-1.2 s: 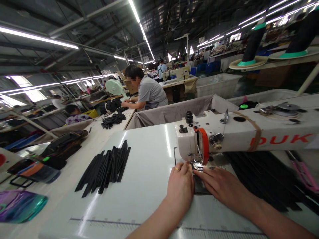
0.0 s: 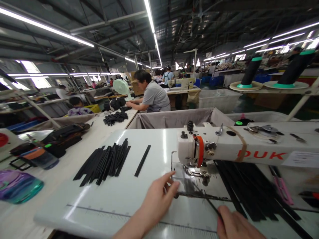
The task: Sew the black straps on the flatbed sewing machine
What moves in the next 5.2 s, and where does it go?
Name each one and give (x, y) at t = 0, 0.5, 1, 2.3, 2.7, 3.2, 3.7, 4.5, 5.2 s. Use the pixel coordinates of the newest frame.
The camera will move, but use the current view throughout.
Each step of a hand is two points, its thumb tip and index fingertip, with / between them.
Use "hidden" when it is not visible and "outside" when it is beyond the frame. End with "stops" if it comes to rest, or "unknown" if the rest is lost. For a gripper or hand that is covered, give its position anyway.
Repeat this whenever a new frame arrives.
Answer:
black fabric strap: (215, 209) (190, 199) (190, 193) (187, 178) (187, 172) (186, 172) (187, 172) (179, 167) (163, 163)
left hand: (174, 182)/(175, 174) (180, 176)/(179, 163) (184, 175)/(189, 175) (184, 173)/(189, 177) (186, 174)/(189, 177) (186, 174)/(189, 177) (187, 175)/(189, 179) (176, 171)/(179, 166) (175, 161)/(176, 165)
right hand: (226, 221)/(217, 220) (196, 195)/(185, 192) (198, 191)/(186, 183) (197, 191)/(188, 190) (196, 182)/(188, 175) (197, 183)/(189, 175) (197, 182)/(189, 176) (198, 183)/(189, 177) (197, 184)/(189, 180)

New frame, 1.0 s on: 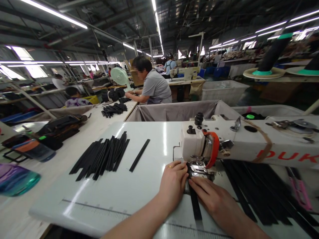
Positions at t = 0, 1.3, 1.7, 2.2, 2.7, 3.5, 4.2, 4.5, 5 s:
black fabric strap: (193, 193) (191, 176) (190, 169) (189, 169) (190, 169) (182, 164) (163, 159) (190, 196) (192, 198)
left hand: (187, 173)/(192, 173) (187, 171)/(192, 174) (189, 171)/(193, 174) (189, 172)/(192, 175) (190, 172)/(193, 176) (178, 167)/(181, 162) (178, 157)/(177, 160) (185, 177)/(188, 178) (193, 190)/(192, 190)
right hand: (203, 191)/(189, 182) (201, 190)/(192, 189) (200, 181)/(191, 172) (201, 181)/(192, 173) (201, 181)/(192, 174) (203, 182)/(193, 175) (202, 183)/(193, 178) (197, 197)/(188, 189) (200, 205)/(192, 198)

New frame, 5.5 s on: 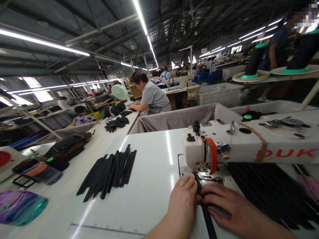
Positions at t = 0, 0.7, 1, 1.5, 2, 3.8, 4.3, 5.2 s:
black fabric strap: (204, 208) (203, 197) (199, 188) (197, 180) (196, 177) (132, 175) stops
black fabric strap: hidden hidden hidden hidden hidden (208, 184) (196, 188) (207, 213)
left hand: (200, 196)/(201, 188) (196, 189)/(200, 182) (197, 189)/(199, 182) (197, 190)/(201, 193) (196, 184)/(200, 188) (221, 214)/(217, 198) (199, 182)/(199, 186) (195, 187)/(195, 183)
right hand: (211, 209)/(202, 206) (217, 207)/(206, 208) (214, 199)/(202, 198) (214, 193)/(200, 188) (213, 191)/(199, 183) unknown

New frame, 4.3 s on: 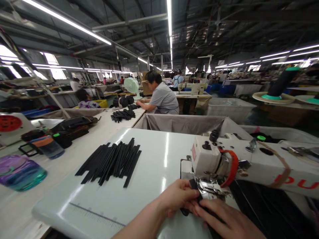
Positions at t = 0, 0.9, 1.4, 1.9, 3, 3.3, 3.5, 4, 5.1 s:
black fabric strap: (198, 197) (206, 225) (204, 215) (204, 211) (199, 188) (199, 187) (199, 187) (200, 188) (186, 173)
left hand: (203, 192)/(201, 196) (195, 195)/(196, 192) (196, 191)/(199, 190) (196, 192)/(199, 190) (196, 192)/(201, 191) (197, 192)/(201, 192) (196, 191)/(201, 190) (196, 190)/(200, 186) (189, 179)/(196, 180)
right hand: (217, 223)/(199, 211) (216, 214)/(198, 203) (211, 209)/(198, 200) (210, 206)/(197, 197) (210, 200)/(201, 194) (209, 199)/(200, 190) (209, 200)/(200, 191) (209, 200)/(200, 191) (211, 200)/(205, 199)

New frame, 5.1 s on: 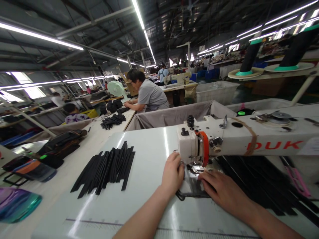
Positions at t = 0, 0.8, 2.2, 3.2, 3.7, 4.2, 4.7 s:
black fabric strap: (179, 161) (198, 207) (196, 189) (191, 173) (190, 171) (176, 156) (150, 162)
left hand: (183, 166)/(189, 166) (192, 188)/(194, 182) (190, 180)/(195, 175) (190, 180)/(194, 181) (190, 179)/(194, 183) (186, 172)/(179, 162) (197, 179)/(196, 178)
right hand: (204, 180)/(199, 180) (202, 194)/(193, 187) (208, 193)/(200, 197) (206, 181)/(194, 175) (205, 182)/(195, 177) (231, 168)/(229, 175) (212, 206)/(195, 196)

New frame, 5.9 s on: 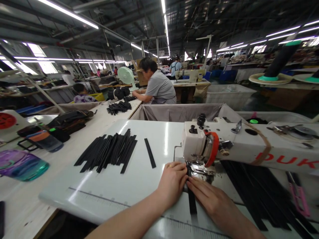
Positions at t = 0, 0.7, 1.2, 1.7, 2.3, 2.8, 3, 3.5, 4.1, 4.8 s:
black fabric strap: (150, 153) (150, 153) (150, 153) (150, 153) (150, 153) (150, 153) (150, 153) (138, 147) stops
black fabric strap: (191, 192) (191, 191) (191, 180) (191, 170) (190, 168) (191, 169) (190, 169) (179, 170) (166, 170) (174, 195)
left hand: (187, 175)/(191, 174) (188, 173)/(190, 174) (186, 173)/(191, 173) (187, 173)/(191, 173) (188, 174)/(192, 172) (188, 173)/(192, 169) (188, 174)/(192, 170) (157, 154)/(156, 146) (181, 162)/(180, 168) (183, 183)/(190, 177)
right hand: (203, 193)/(187, 183) (199, 190)/(188, 182) (201, 194)/(192, 194) (203, 183)/(191, 175) (202, 182)/(190, 172) (202, 182)/(190, 173) (202, 182)/(190, 173) (203, 182)/(191, 174) (201, 185)/(190, 178) (196, 191)/(189, 189)

